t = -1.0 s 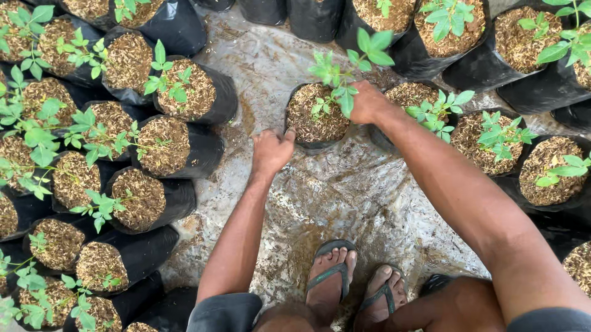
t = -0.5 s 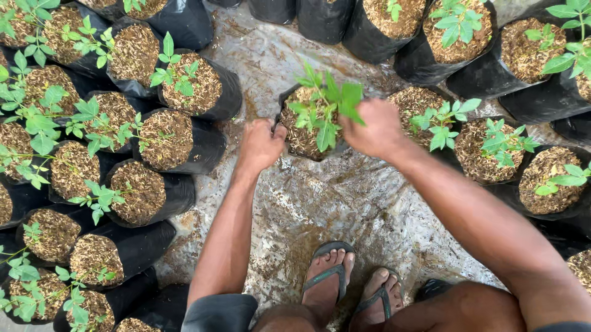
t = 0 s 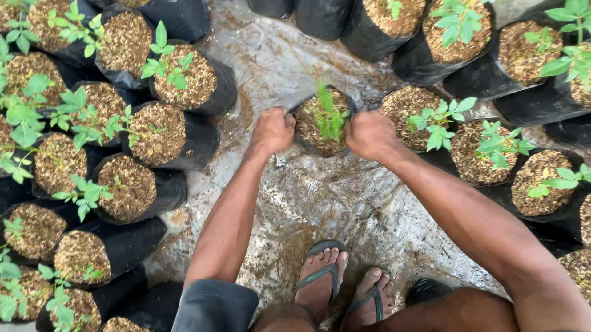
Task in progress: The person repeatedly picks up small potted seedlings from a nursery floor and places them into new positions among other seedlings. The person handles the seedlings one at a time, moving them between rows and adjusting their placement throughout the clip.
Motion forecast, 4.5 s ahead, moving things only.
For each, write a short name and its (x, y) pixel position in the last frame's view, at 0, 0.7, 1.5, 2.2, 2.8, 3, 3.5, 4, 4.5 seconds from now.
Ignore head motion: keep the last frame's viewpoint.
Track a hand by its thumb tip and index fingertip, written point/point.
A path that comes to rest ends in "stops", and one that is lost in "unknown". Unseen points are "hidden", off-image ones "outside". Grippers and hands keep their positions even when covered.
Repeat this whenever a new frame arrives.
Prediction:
seedling in black plastic grow bag: (322, 120) (351, 95) (350, 94) (350, 93) (347, 100) stops
left hand: (293, 121)/(285, 123) (322, 89)/(318, 89) (327, 95)/(311, 114) (329, 111)/(319, 136) (325, 127)/(315, 134) (350, 145)/(347, 131) (359, 144)/(375, 136) (350, 157)/(365, 147) (356, 153)/(361, 145)
right hand: (352, 126)/(361, 132) (374, 116)/(380, 110) (392, 95)/(403, 87) (364, 132)/(369, 118) (366, 148)/(366, 134) (394, 157)/(396, 144) (403, 182)/(398, 158) (399, 190)/(395, 174) (418, 183)/(416, 181)

